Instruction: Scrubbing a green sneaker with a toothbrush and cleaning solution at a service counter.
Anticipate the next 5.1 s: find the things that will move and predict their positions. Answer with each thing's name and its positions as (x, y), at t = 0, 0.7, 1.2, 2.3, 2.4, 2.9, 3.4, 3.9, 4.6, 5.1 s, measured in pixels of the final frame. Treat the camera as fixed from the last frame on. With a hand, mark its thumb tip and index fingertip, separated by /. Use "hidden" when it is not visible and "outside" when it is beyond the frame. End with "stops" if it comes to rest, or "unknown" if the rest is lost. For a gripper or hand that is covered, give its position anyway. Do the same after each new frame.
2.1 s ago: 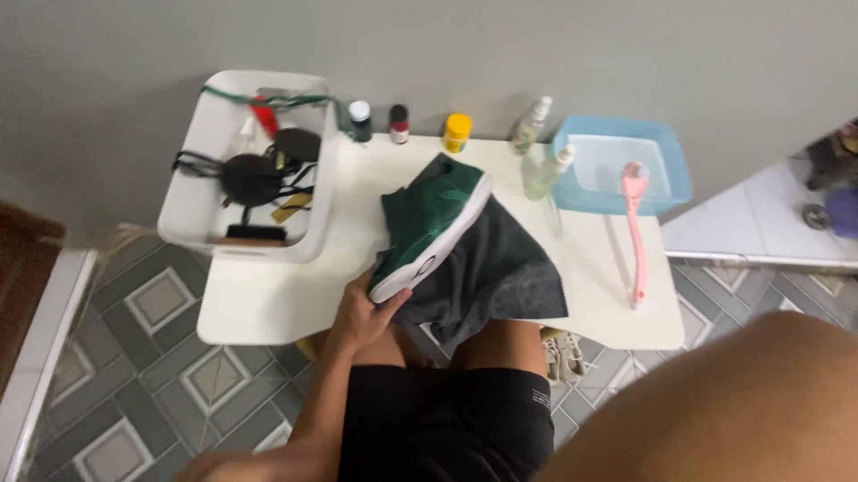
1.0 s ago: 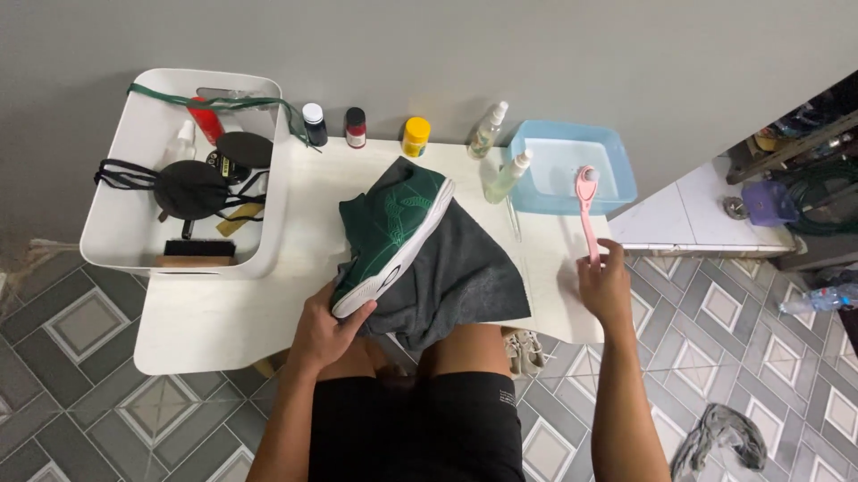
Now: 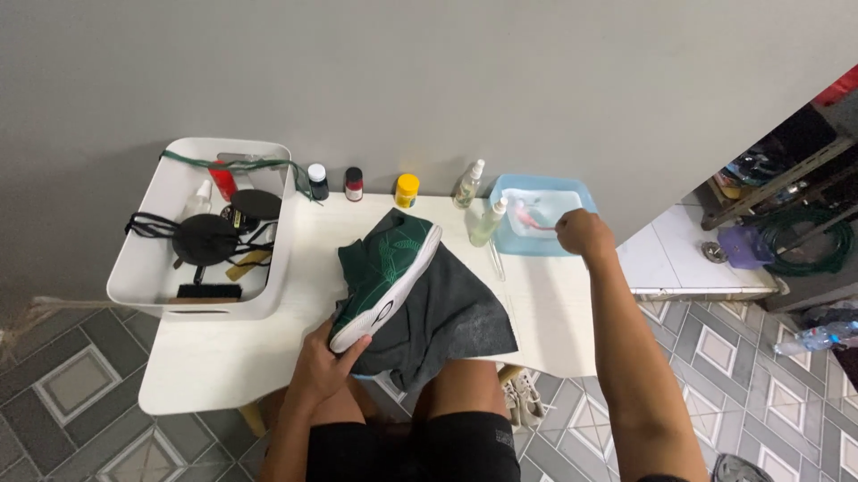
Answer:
pink long-handled brush: (544, 226) (559, 242) (556, 249) (421, 312) (423, 312) (413, 327) (416, 324) (430, 297) (423, 319) (438, 290)
right hand: (571, 228)/(564, 235) (579, 261)/(574, 250) (568, 270)/(569, 262) (431, 330)/(425, 330) (434, 327)/(430, 330) (424, 338)/(419, 340) (440, 336)/(426, 334) (445, 313)/(444, 319) (433, 327)/(437, 331) (446, 307)/(448, 312)

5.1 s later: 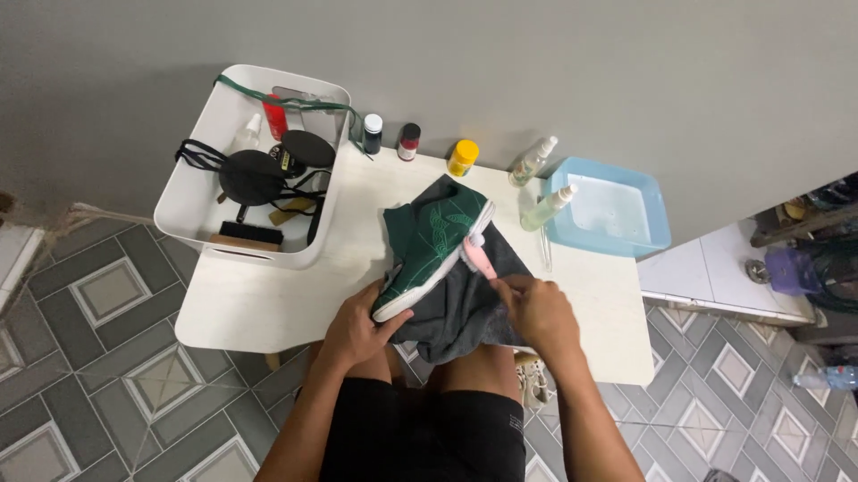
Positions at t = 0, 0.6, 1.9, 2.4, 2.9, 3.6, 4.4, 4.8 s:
pink long-handled brush: (488, 272) (489, 272) (464, 292) (489, 260) (462, 288) (504, 266) (626, 263) (624, 259)
right hand: (493, 291)/(493, 296) (494, 285)/(498, 298) (472, 298)/(471, 309) (489, 278)/(489, 292) (469, 292)/(465, 298) (505, 277)/(503, 281) (620, 283)/(629, 273) (622, 287)/(627, 276)

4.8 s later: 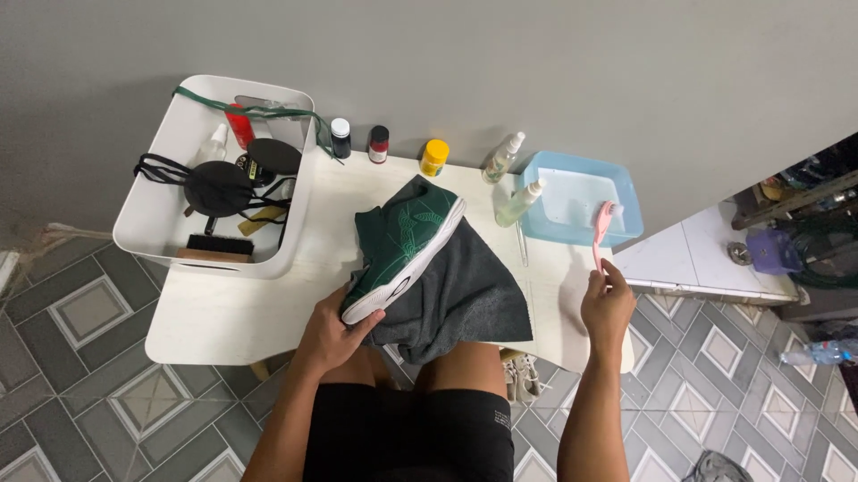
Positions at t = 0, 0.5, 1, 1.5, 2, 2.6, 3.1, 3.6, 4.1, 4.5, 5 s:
pink long-handled brush: (597, 248) (593, 251) (599, 267) (595, 280) stops
dark gray cloth: (460, 295) (460, 295) (460, 295) (420, 304) (398, 298) (407, 301) (411, 299) (376, 290) (391, 313) (394, 307) (413, 300)
right hand: (597, 276)/(602, 264) (600, 273)/(590, 268) (575, 294)/(592, 282) (457, 294)/(461, 309) (430, 278)/(413, 246) (451, 276)/(435, 258) (453, 263)/(451, 250) (407, 292)/(409, 275) (431, 270)/(426, 274) (436, 266)/(427, 275) (441, 264)/(429, 268)

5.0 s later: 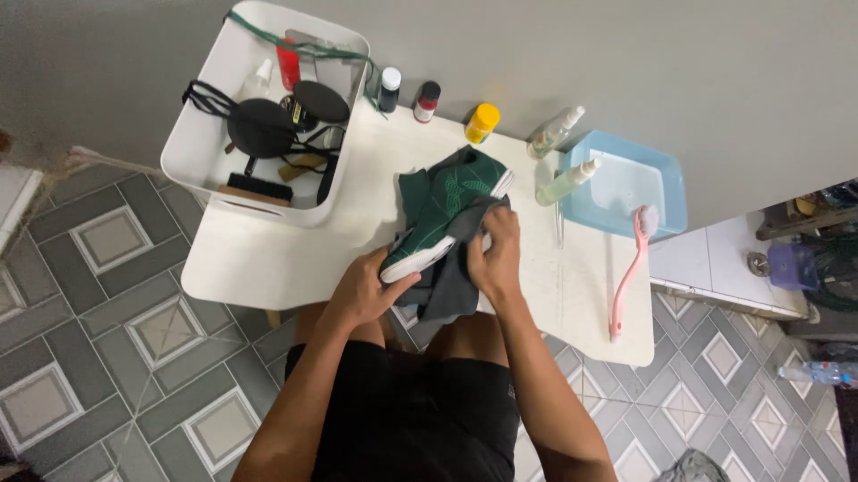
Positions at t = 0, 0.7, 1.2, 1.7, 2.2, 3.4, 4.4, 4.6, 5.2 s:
green sneaker with white sole: (444, 214) (453, 215) (453, 211) (448, 216) (446, 215) (444, 213) (452, 210) (452, 209) (432, 232)
dark gray cloth: (459, 268) (475, 268) (493, 264) (493, 255) (502, 241) (492, 256) (489, 252) (491, 252) (483, 259)
left hand: (421, 273)/(406, 257) (425, 272)/(411, 249) (422, 277)/(409, 247) (414, 277)/(410, 247) (422, 279)/(410, 248) (421, 276)/(408, 246) (432, 267)/(410, 225) (429, 265)/(416, 226) (394, 288)/(380, 241)
right hand: (481, 236)/(470, 238) (517, 241)/(518, 228) (452, 352)/(458, 344) (527, 263)/(522, 257) (486, 220)/(481, 223) (506, 265)/(509, 247) (511, 268)/(516, 256) stops

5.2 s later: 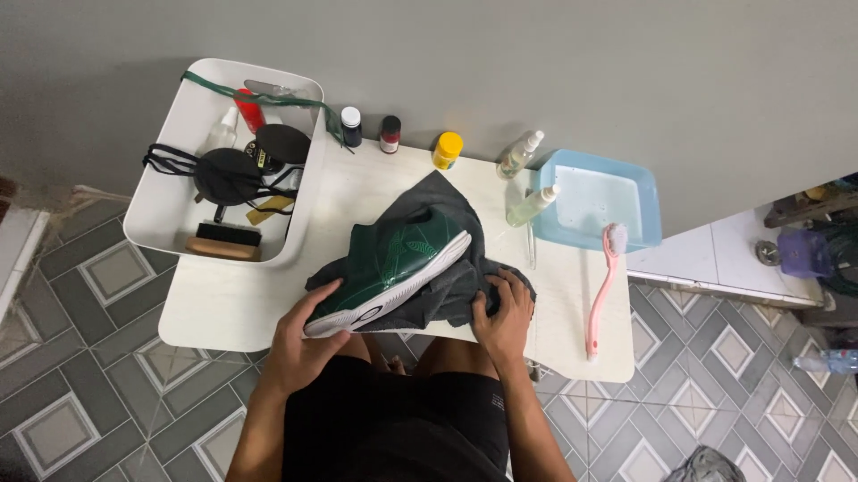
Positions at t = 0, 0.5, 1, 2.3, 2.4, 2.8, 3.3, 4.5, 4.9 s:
dark gray cloth: (449, 288) (445, 286) (428, 272) (453, 285) stops
pale green spray bottle: (531, 206) (531, 206) (531, 206) (531, 206) (531, 206) (515, 266) (491, 274) (482, 277) (476, 281)
left hand: (352, 332)/(338, 285) (353, 329)/(336, 281) (358, 335)/(345, 289) (368, 352)/(346, 289) (367, 353)/(345, 289) (332, 329)/(343, 277) stops
right hand: (480, 293)/(487, 280) (494, 278)/(493, 294) (439, 274)/(434, 252) (525, 212)/(572, 193) (522, 204)/(552, 196) (533, 247)/(529, 230) (477, 279)/(496, 245) (466, 285)/(476, 252) (465, 288)/(471, 256)

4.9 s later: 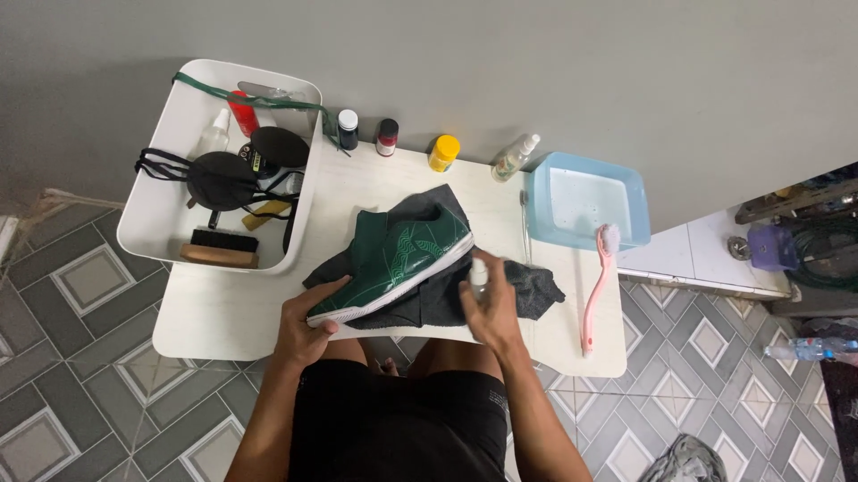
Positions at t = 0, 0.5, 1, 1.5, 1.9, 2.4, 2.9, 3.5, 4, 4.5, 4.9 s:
pink long-handled brush: (598, 287) (598, 287) (598, 287) (598, 287) (612, 266) (584, 199) (617, 218) (603, 237) (596, 235) (459, 289) (484, 267)
pale green spray bottle: (477, 283) (516, 242) (513, 199) (512, 207) stops
left hand: (337, 330)/(348, 281) (336, 327)/(347, 280) (337, 324)/(347, 276) (332, 324)/(344, 281) (334, 323)/(346, 279) (333, 321)/(346, 276) (335, 323)/(347, 280) (335, 324)/(347, 280) (335, 324)/(347, 278) (352, 326)/(348, 281) (355, 322)/(348, 283)
right hand: (466, 290)/(472, 258) (502, 233)/(533, 204) (498, 193)/(532, 169) (588, 252)/(642, 241) (608, 265)/(613, 254) (591, 208)/(590, 218) (621, 240)/(611, 225) (614, 250)/(607, 235) (597, 259)/(593, 249) (475, 296)/(470, 296) (485, 286)/(484, 290)

